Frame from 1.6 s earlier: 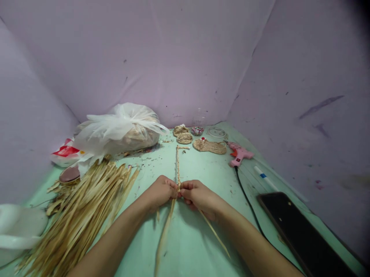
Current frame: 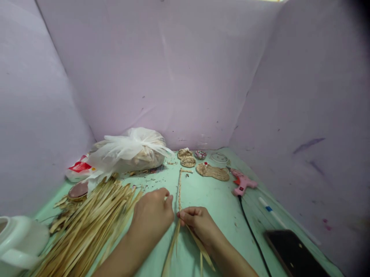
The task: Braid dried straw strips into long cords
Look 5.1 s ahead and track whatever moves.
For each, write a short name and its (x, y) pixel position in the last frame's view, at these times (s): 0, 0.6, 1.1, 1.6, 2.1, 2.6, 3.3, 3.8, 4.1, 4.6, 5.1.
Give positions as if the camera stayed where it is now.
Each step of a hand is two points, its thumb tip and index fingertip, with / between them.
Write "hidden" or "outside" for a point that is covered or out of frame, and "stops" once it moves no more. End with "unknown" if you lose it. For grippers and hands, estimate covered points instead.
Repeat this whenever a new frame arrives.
left hand: (172, 201)/(171, 204) (181, 221)/(182, 227) (179, 223)/(181, 231) (182, 219)/(178, 232) (179, 225)/(177, 231) (181, 227)/(181, 229) (175, 227)/(176, 235) (185, 245)/(189, 242) (184, 237)/(181, 243) (185, 228)/(185, 234) (179, 230)/(181, 236)
right hand: (178, 215)/(181, 223) (180, 221)/(181, 226) (183, 219)/(181, 224) (182, 219)/(181, 223) (190, 225)/(188, 227) (180, 247)/(178, 240) (180, 221)/(182, 224) (180, 223)/(183, 222) (180, 222)/(183, 226) (183, 225)/(183, 225) (190, 228)/(189, 232)

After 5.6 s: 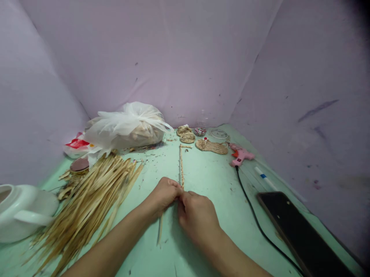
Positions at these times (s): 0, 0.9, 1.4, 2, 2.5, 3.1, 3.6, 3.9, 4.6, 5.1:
left hand: (181, 195)/(179, 197) (179, 195)/(178, 199) (190, 221)/(193, 213) (185, 190)/(182, 197) (179, 198)/(177, 200) (178, 198)/(180, 200) (181, 196)/(176, 200) (175, 197)/(172, 204) (178, 195)/(176, 201) (182, 209)/(185, 202)
right hand: (182, 205)/(178, 202) (182, 191)/(184, 196) (183, 192)/(183, 193) (182, 191)/(183, 195) (190, 194)/(187, 199) (183, 203)/(182, 208) (181, 192)/(183, 197) (181, 194)/(183, 197) (180, 192)/(182, 195) (181, 191)/(182, 194)

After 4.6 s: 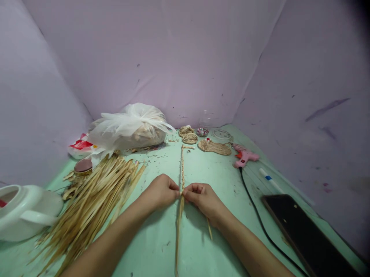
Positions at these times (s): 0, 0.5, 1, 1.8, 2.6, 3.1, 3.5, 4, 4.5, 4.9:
left hand: (180, 197)/(178, 203) (184, 211)/(187, 204) (185, 190)/(186, 189) (184, 200)/(180, 201) (182, 202)/(178, 203) (189, 222)/(195, 217) (183, 192)/(183, 196) (182, 201)/(181, 207) (182, 203)/(184, 205) (183, 204)/(184, 204)
right hand: (182, 193)/(184, 196) (183, 193)/(184, 196) (182, 193)/(186, 198) (191, 204)/(188, 209) (184, 197)/(185, 201) (185, 199)/(186, 199) (184, 198)/(188, 203) (187, 199)/(186, 202) (194, 195)/(192, 200) (192, 173)/(190, 175)

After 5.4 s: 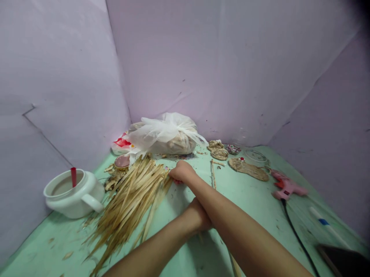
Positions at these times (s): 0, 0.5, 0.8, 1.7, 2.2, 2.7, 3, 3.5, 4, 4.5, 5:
braided straw cord: (218, 206) (219, 218) (216, 198) (220, 195) (220, 195) (222, 194) (222, 194) (222, 193) (224, 194) (220, 193) (221, 193)
dried straw strip: (155, 204) (160, 191) (267, 222) outside outside (208, 266) (210, 265) (207, 264) (210, 260) (208, 261) hidden
right hand: (170, 175)/(173, 179) (176, 157)/(179, 159) (225, 153)/(227, 155) (223, 219)/(228, 228) (224, 221)/(228, 229) (226, 227)/(224, 233) (225, 227)/(225, 235) (231, 239)/(220, 239) (229, 223)/(223, 217) (220, 218)/(223, 225) (223, 222)/(225, 223)

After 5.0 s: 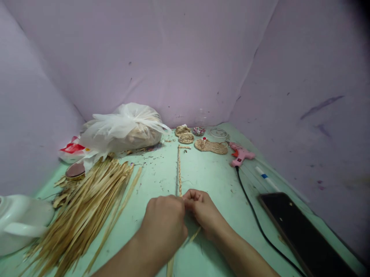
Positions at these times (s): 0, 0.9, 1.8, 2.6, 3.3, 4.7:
left hand: (177, 213)/(180, 213) (186, 202)/(186, 208) unknown
right hand: (182, 203)/(184, 204) (180, 201)/(182, 202) (185, 200)/(187, 202) (184, 201)/(183, 202) (185, 200)/(186, 200) (192, 210)/(192, 212)

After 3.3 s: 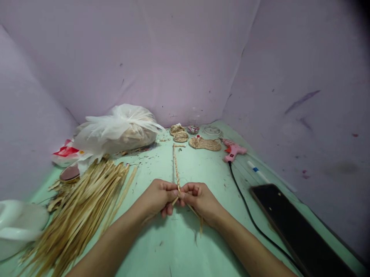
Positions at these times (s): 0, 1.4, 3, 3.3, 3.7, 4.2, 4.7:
left hand: (181, 192)/(183, 198) (180, 204)/(176, 207) (186, 231)/(190, 223) (181, 197)/(180, 202) (177, 208)/(173, 211) (176, 207)/(175, 211) (181, 208)/(176, 210)
right hand: (179, 196)/(180, 197) (185, 205)/(186, 207) (178, 200)/(180, 204) (178, 200)/(181, 203) (180, 199)/(180, 203) (186, 202)/(185, 207) (186, 223)/(179, 220)

